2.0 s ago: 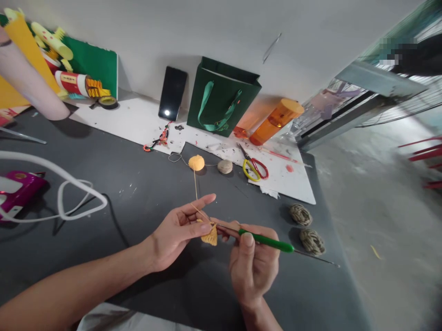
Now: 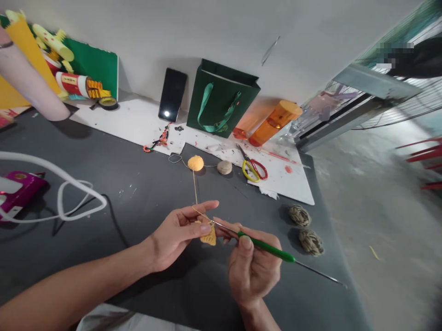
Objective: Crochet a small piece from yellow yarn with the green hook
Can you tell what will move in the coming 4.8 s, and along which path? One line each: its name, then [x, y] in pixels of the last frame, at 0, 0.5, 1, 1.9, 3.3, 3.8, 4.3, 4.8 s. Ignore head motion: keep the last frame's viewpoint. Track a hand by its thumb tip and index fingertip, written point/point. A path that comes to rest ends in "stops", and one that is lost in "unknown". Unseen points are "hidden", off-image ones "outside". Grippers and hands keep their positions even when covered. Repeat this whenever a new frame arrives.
green-handled crochet hook: [268, 247] [247, 228] [247, 224] [231, 219] [245, 233] stops
small yellow crochet piece: [209, 236] [208, 240] [214, 233] [201, 234] [211, 228] [211, 229] [208, 226] [207, 224]
left hand: [214, 227]/[216, 204] [218, 232]/[223, 214] [220, 238]/[220, 205] [202, 216]/[215, 205] [209, 214]/[215, 195] [215, 225]/[219, 196] [216, 235]/[219, 199] [217, 236]/[218, 199]
right hand: [243, 236]/[235, 230] [236, 224]/[228, 226] [232, 219]/[227, 220] [213, 234]/[211, 208] [220, 224]/[221, 221] [223, 224]/[217, 221] [218, 225]/[215, 223] [214, 225]/[216, 224]

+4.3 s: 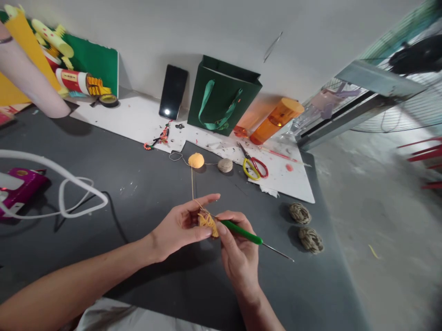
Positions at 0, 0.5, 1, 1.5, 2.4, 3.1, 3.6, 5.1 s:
green-handled crochet hook: [244, 233] [243, 232] [244, 234] [241, 232] [242, 233] [238, 230] [245, 229] [241, 250]
left hand: [216, 231]/[220, 196] [218, 232]/[218, 197] [216, 234]/[220, 200] [218, 229]/[222, 204] [217, 228]/[223, 206] [214, 215]/[217, 198] [216, 225]/[218, 195] [217, 226]/[215, 194]

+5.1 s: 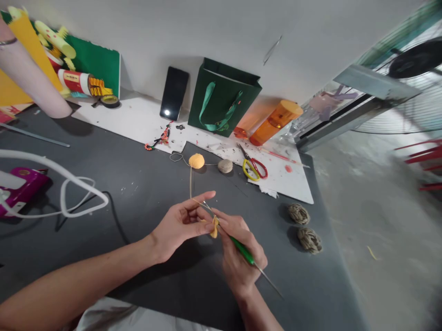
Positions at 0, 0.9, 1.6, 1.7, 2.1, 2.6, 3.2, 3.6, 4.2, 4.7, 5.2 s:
green-handled crochet hook: [242, 249] [248, 243] [249, 227] [249, 224] [247, 223] [244, 221] [240, 221] [240, 220] [247, 222] stops
left hand: [218, 225]/[216, 194] [217, 228]/[210, 188] [219, 232]/[214, 193] [220, 232]/[215, 194] [219, 232]/[217, 197] [219, 229]/[220, 204] [222, 231]/[223, 211] [224, 231]/[224, 211] [220, 232]/[221, 208] [221, 233]/[215, 194] [220, 232]/[214, 195]
right hand: [217, 229]/[218, 227] [224, 226]/[223, 223] [226, 221]/[225, 220] [228, 220]/[226, 219] [227, 219]/[225, 219] [224, 217]/[221, 217] [222, 218]/[219, 217] [221, 218]/[218, 217] [228, 217]/[226, 217] stops

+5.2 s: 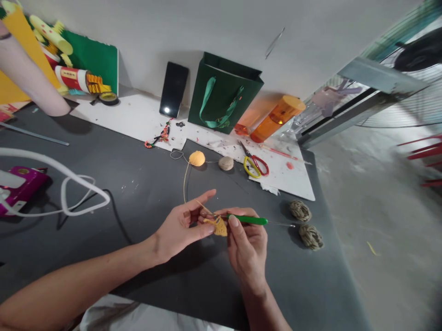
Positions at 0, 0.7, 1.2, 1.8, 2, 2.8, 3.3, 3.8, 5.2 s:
green-handled crochet hook: [250, 220] [248, 223] [243, 223] [246, 220] [245, 221] [254, 216] [260, 213] [265, 222] [240, 251]
small yellow crochet piece: [220, 227] [217, 226] [216, 228] [219, 226] [218, 226] [221, 230] [220, 232] [218, 231] [208, 212]
left hand: [221, 230]/[215, 192] [219, 228]/[215, 190] [218, 222]/[216, 191] [219, 228]/[217, 192] [218, 229]/[217, 192] [219, 230]/[221, 196] [219, 228]/[223, 199] [217, 227]/[220, 199] [218, 217]/[216, 192]
right hand: [229, 216]/[227, 215] [225, 218]/[220, 217] [221, 217]/[217, 216] [223, 217]/[220, 214] [223, 216]/[221, 214] [236, 216]/[231, 216] [244, 215]/[238, 217] [242, 221]/[237, 222] [219, 225]/[213, 223]

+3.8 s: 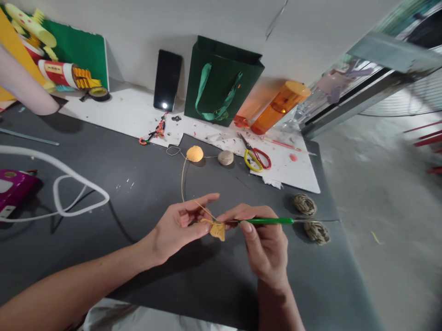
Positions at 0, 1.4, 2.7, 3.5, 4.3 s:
green-handled crochet hook: [268, 221] [241, 252] [253, 225] [268, 224] [254, 228]
small yellow crochet piece: [218, 231] [206, 211] [213, 226] [210, 224] [213, 227]
left hand: [216, 226]/[219, 196] [217, 217]/[215, 189] [217, 218]/[217, 192] [216, 220]/[215, 190] [217, 222]/[214, 190]
right hand: [243, 220]/[237, 221] [218, 224]/[210, 223] [226, 219]/[221, 217] [242, 219]/[237, 217] [227, 221]/[223, 218]

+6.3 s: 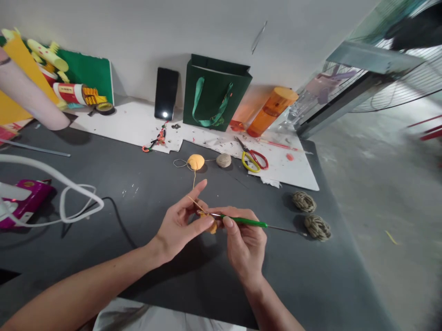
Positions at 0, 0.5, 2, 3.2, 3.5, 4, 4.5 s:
green-handled crochet hook: [247, 222] [245, 236] [245, 235] [233, 226] [240, 218] [240, 219] [245, 216]
left hand: [215, 218]/[207, 180] [216, 220]/[210, 185] [219, 217]/[217, 197] [218, 217]/[218, 203] [219, 223]/[216, 195] [215, 217]/[212, 188] [218, 222]/[214, 190]
right hand: [224, 215]/[219, 215] [218, 221]/[218, 217] [220, 220]/[217, 215] [212, 217]/[206, 215] [219, 214]/[215, 212] [218, 215]/[213, 213] [227, 214]/[221, 215]

